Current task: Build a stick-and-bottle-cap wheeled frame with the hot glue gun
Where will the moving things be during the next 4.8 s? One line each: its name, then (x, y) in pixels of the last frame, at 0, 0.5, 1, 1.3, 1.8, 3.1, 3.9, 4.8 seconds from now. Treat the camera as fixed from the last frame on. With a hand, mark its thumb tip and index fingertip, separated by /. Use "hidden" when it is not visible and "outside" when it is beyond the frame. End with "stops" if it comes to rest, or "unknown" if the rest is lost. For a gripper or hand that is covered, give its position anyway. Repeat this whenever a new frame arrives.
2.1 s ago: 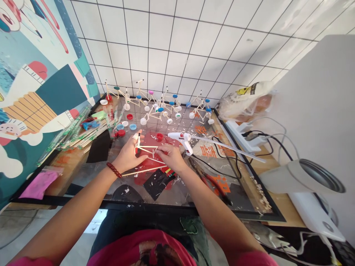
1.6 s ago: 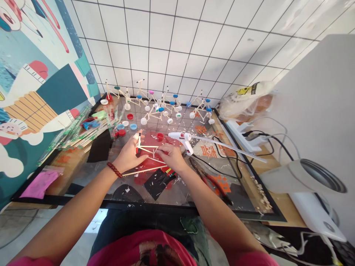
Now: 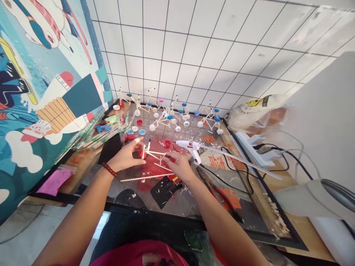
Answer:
left hand: (145, 162)/(145, 138) (147, 161)/(146, 142) (148, 160)/(147, 142) (148, 160)/(148, 143) stops

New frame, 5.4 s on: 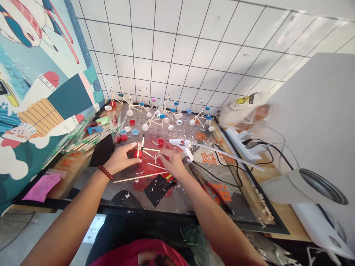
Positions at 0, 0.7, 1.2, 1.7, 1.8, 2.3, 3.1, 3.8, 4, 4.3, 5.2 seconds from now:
left hand: (143, 160)/(141, 145) (144, 159)/(141, 144) (144, 160)/(141, 144) (143, 160)/(141, 144) (143, 159)/(141, 144) (148, 154)/(144, 134) (152, 149)/(152, 143) (151, 150)/(151, 141) (151, 152)/(151, 139) (150, 151)/(152, 142) (149, 151)/(152, 143)

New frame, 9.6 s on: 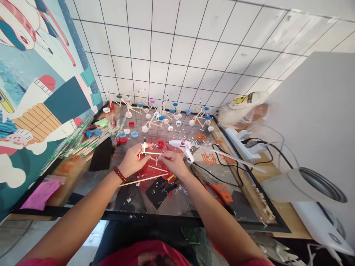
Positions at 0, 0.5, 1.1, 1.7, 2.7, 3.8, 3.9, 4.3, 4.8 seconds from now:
wooden stick frame with red bottle-cap wheel: (149, 154) (150, 155) (148, 152) (144, 147) (139, 142) (140, 142) (144, 145) (148, 149) (150, 150)
left hand: (149, 155)/(152, 146) (150, 159)/(152, 142) (146, 156)/(146, 140) (146, 152)/(142, 136) (142, 147)/(136, 133) (143, 148)/(136, 133) (145, 150)/(140, 135) (148, 155)/(145, 139) (151, 156)/(147, 140)
right hand: (159, 157)/(157, 161) (165, 161)/(159, 149) (168, 160)/(160, 154) (162, 158)/(159, 151) (161, 154)/(159, 157) (170, 155)/(167, 146) (167, 156)/(163, 149) (166, 157)/(160, 154) (167, 156)/(161, 150)

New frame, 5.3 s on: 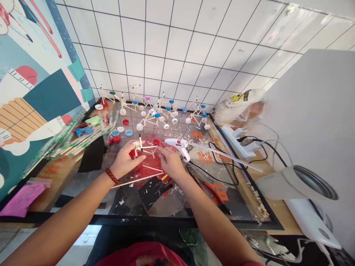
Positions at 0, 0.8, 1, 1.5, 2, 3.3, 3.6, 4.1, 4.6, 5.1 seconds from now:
wooden stick frame with red bottle-cap wheel: (145, 149) (144, 149) (144, 149) (144, 149) (145, 149) (144, 146) (144, 144) (144, 145) (140, 138) (139, 137)
left hand: (145, 155)/(145, 144) (145, 156)/(146, 142) (145, 156)/(145, 142) (145, 156)/(146, 142) (145, 156)/(145, 141) (138, 151)/(137, 134) (140, 154)/(135, 132) (135, 161)/(139, 158) (155, 154)/(155, 139) (156, 152)/(154, 138)

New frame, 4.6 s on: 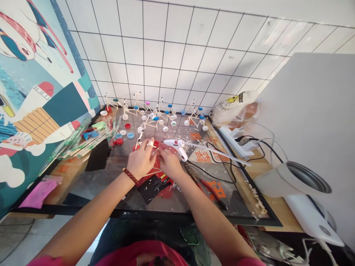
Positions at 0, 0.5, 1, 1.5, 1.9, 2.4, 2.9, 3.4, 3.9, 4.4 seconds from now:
right hand: (161, 158)/(156, 151) (161, 158)/(156, 151) (161, 158)/(156, 151) (161, 159)/(156, 151) (161, 158)/(156, 150) (163, 157)/(157, 150) (185, 155)/(188, 157) (174, 151)/(174, 149) (175, 152)/(174, 149) (179, 148)/(179, 144)

